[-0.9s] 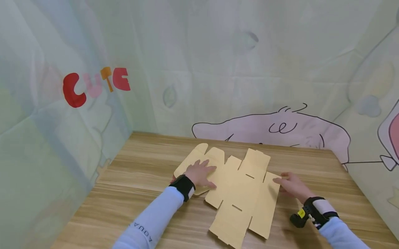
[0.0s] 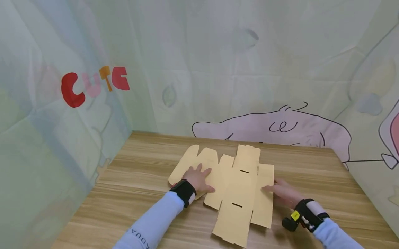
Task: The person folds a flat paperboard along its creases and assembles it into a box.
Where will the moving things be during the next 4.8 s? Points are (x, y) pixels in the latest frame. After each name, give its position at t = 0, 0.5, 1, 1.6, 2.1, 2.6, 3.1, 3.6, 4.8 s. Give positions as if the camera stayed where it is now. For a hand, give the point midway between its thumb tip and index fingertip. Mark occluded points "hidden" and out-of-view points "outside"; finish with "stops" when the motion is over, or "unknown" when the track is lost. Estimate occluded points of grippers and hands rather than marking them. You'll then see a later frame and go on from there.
left hand: (217, 178) (218, 170) (222, 175) (225, 181) (224, 181) (228, 171) (236, 154) (241, 154) (246, 156)
right hand: (268, 183) (268, 177) (265, 175) (260, 179) (261, 182) (258, 179) (256, 174) (254, 172) (250, 171)

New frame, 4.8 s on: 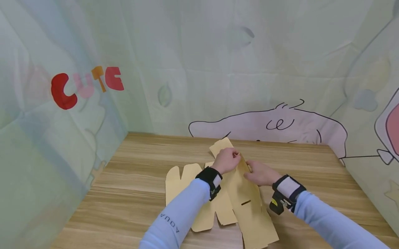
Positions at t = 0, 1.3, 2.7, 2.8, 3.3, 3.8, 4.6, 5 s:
left hand: (243, 155) (240, 149) (222, 162) (223, 163) (223, 162) (223, 165) (226, 157) (231, 150)

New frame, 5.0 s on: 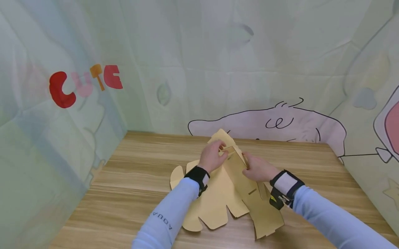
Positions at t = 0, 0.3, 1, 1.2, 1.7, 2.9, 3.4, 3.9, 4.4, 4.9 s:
left hand: (231, 149) (235, 151) (228, 146) (224, 144) (218, 141) (221, 145) (222, 145) (220, 157) (220, 159) (227, 164)
right hand: (247, 161) (247, 160) (252, 159) (253, 160) (253, 158) (250, 158) (251, 158) (252, 158) (253, 157) (252, 154)

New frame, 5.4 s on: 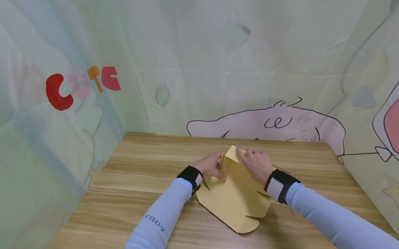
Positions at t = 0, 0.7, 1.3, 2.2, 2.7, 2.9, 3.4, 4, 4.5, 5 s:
left hand: (230, 167) (235, 163) (236, 162) (231, 158) stops

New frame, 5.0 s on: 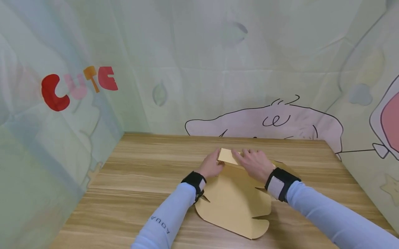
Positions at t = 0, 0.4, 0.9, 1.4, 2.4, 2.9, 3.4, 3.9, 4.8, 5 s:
tan die-cut paperboard box blank: (236, 187) (236, 187) (239, 187) (236, 186) (237, 183) (239, 182) stops
left hand: (228, 158) (226, 156) (228, 158) (225, 152) (214, 152) (216, 152) stops
right hand: (244, 156) (242, 155) (245, 153) (245, 152) (256, 138) (254, 145) (254, 147) stops

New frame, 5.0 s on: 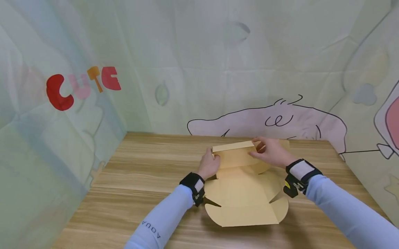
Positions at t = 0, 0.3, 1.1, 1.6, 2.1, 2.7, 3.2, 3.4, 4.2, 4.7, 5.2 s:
right hand: (255, 148) (262, 151) (263, 159) (257, 154) (253, 151) (255, 153) (274, 131) (274, 132) (271, 141) (259, 148) (262, 163)

